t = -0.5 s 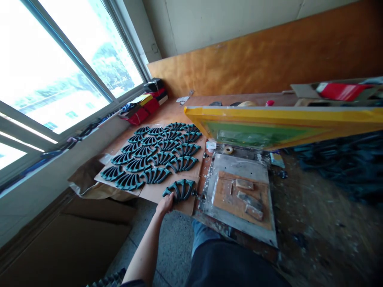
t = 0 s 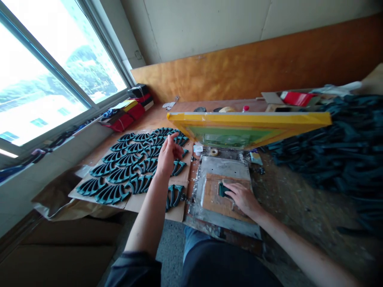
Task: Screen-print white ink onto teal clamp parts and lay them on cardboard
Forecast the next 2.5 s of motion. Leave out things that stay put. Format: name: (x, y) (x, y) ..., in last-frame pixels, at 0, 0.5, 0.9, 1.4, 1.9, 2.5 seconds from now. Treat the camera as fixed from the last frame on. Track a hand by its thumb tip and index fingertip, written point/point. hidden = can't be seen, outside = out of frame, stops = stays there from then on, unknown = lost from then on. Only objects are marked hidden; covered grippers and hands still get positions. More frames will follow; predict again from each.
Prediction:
hinged printing screen with green mesh: (241, 131) (223, 192) (220, 192) (221, 193) (231, 167) (241, 133)
small ink-covered squeegee: hidden (229, 157) (224, 181) (228, 200) (229, 143) hidden
teal clamp part: (224, 190) hidden hidden hidden (222, 189) (199, 198)
left hand: (172, 137)/(180, 139) (184, 179)/(187, 178) (189, 193)/(187, 184) (189, 193)/(187, 185) (175, 152)/(184, 157) (208, 196)/(214, 204)
right hand: (227, 191)/(222, 187) (252, 174)/(248, 170) (231, 184)/(227, 186) (233, 195)/(226, 195) (253, 157)/(253, 156) (212, 201)/(215, 202)

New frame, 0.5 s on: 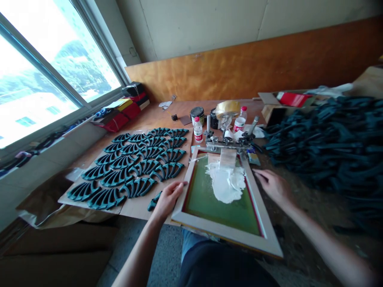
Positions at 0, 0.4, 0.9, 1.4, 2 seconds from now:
hinged printing screen with green mesh: (223, 195) (219, 194) (220, 195) (231, 169) (240, 135)
small ink-covered squeegee: (227, 159) (223, 183) (228, 203) (228, 144) hidden
teal clamp part: hidden hidden hidden (223, 194) (199, 203)
left hand: (183, 183)/(186, 181) (188, 196)/(186, 187) (188, 196)/(186, 188) (173, 155)/(183, 160) (207, 200)/(214, 208)
right hand: (251, 176)/(247, 171) (230, 186)/(226, 188) (232, 198)/(225, 198) (252, 159)/(252, 158) (212, 205)/(215, 206)

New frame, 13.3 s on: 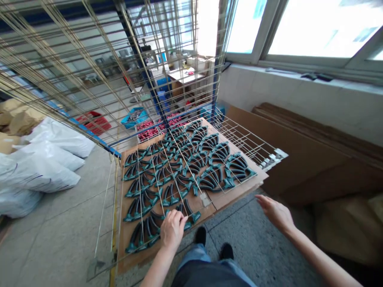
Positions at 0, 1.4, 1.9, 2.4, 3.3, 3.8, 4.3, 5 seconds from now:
hinged wire rack shelf: (186, 175) (213, 135) stops
creased brown cardboard sheet: (290, 159) (320, 132) (310, 127) (291, 128) (308, 117) (295, 87) (269, 67) (249, 53)
left hand: (185, 216)/(183, 222) (320, 132)/(317, 129) (311, 131)/(310, 130) (267, 130)/(269, 132) (298, 118)/(296, 121) (294, 73)/(293, 75) (269, 48)/(269, 50) (260, 53)/(259, 50)

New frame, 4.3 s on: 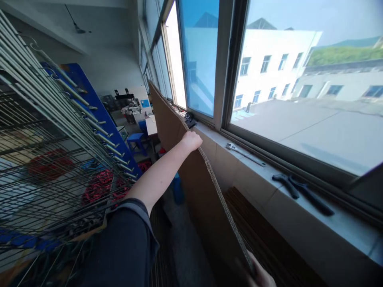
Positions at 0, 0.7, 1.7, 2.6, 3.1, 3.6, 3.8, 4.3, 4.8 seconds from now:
creased brown cardboard sheet: (194, 179) (187, 136) (195, 126) (179, 137) (179, 146) (172, 156) stops
taped brown cardboard sheet: hidden hidden hidden (256, 261) (266, 279) outside outside outside outside
left hand: (194, 146)/(197, 147) (193, 141)/(193, 136) (214, 152)/(214, 153) (212, 160)/(200, 159) (212, 171)/(209, 167) (194, 173)/(192, 173) (197, 179)/(195, 178) (226, 256)/(225, 251) outside
right hand: (238, 262)/(236, 249) (202, 152)/(209, 142) (219, 144)/(223, 136) (272, 267)/(268, 259) unknown

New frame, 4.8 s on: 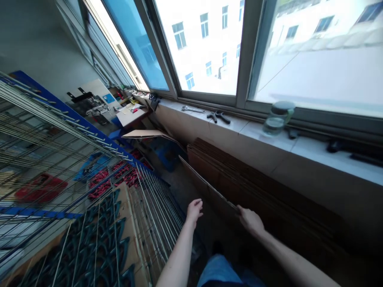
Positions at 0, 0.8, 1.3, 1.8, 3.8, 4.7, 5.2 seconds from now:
taped brown cardboard sheet: (230, 215) outside hidden hidden hidden hidden hidden
left hand: (201, 201)/(201, 199) (211, 285)/(206, 204) unknown

